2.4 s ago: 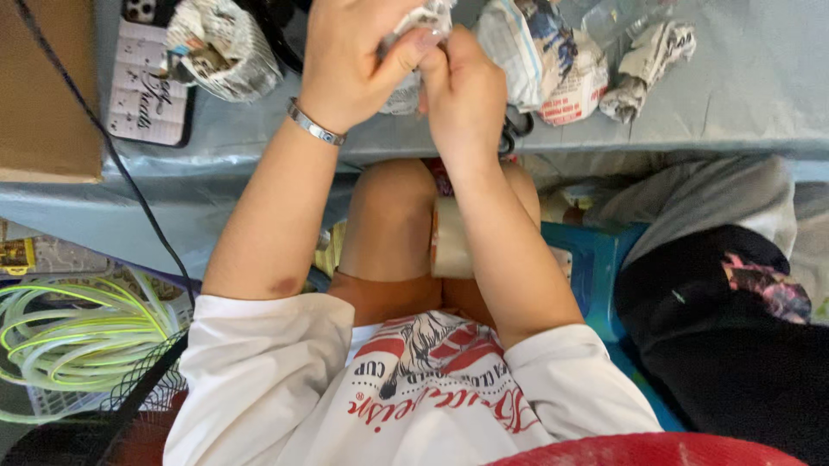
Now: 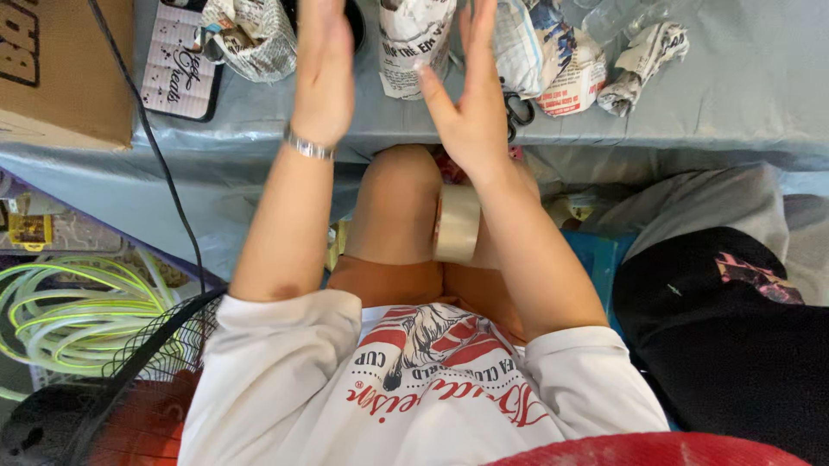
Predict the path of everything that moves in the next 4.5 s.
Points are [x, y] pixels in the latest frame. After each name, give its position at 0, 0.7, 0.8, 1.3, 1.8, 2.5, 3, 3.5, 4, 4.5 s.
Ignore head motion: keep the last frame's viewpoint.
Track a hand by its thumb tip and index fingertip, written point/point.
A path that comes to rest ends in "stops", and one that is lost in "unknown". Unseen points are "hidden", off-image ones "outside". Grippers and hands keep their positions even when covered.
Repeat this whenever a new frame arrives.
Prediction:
tall newspaper-wrapped bundle: [414, 47] [437, 47] [442, 41] [429, 49] [447, 62] hidden hidden hidden hidden hidden
round newspaper-wrapped bundle: [251, 36] [251, 36] [251, 36] [258, 47] [350, 88] [346, 119] [346, 119] hidden hidden hidden
roll of clear packing tape: [457, 223] [457, 223] [457, 223] [457, 223] [457, 223] [457, 223] [465, 254] [457, 240] [472, 240] [488, 244]
right hand: [420, 72]/outside [416, 20]/outside [417, 11]/outside [430, 58]/outside [374, 133]/[364, 73] [500, 204]/[500, 167] [460, 310]/[470, 261] [474, 300]/[488, 251] [484, 288]/[474, 267] [503, 283]/[496, 264]

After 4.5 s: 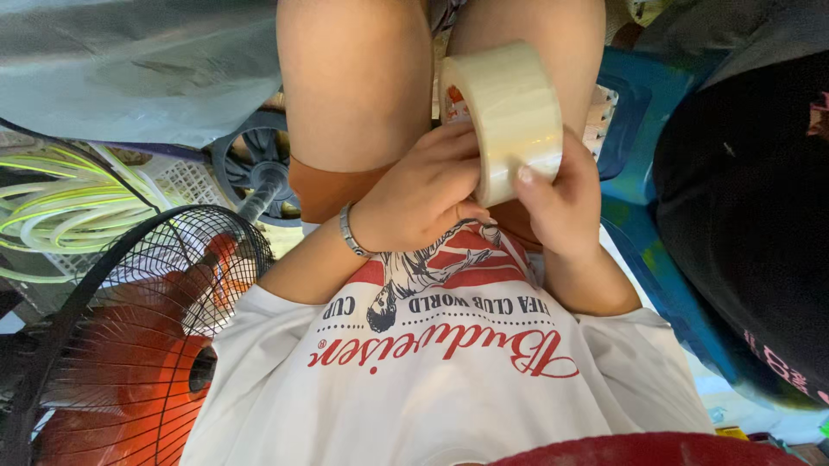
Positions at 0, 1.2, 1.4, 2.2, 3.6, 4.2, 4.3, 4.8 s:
roll of clear packing tape: [503, 122] [502, 113] [502, 114] [497, 108] [466, 149] [472, 139] stops
left hand: [490, 219]/[506, 168] [489, 201]/[494, 162] [490, 203]/[496, 163] [492, 196]/[494, 137] [486, 234]/[482, 149] [491, 205]/[479, 132] [492, 203]/[479, 131] [493, 198]/[479, 131]
right hand: [519, 171]/[512, 139] [538, 184]/[518, 118] [536, 182]/[517, 119] [514, 173]/[575, 90] [518, 175]/[520, 163] [501, 151]/[495, 108] [503, 152]/[497, 115] [502, 148]/[491, 129]

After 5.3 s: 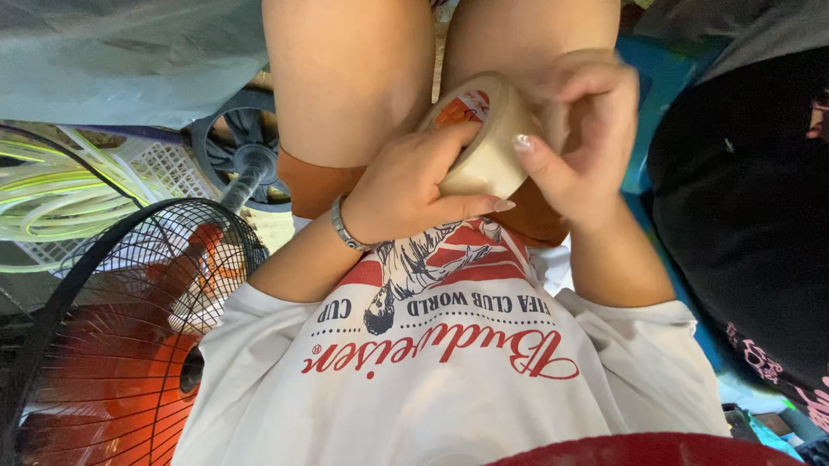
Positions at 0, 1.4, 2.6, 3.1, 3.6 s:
roll of clear packing tape: [479, 136] [452, 69] [437, 113] stops
black-handled scissors: hidden hidden outside [576, 108] [524, 99]
left hand: [497, 205]/[486, 133] [464, 150]/[470, 99] [448, 95]/[453, 80] [438, 98]/[456, 87] [433, 97]/[456, 85]
right hand: [510, 144]/[537, 96] [477, 168]/[479, 155] [634, 12]/outside [619, 164]/[631, 76] [577, 126]/[573, 80]

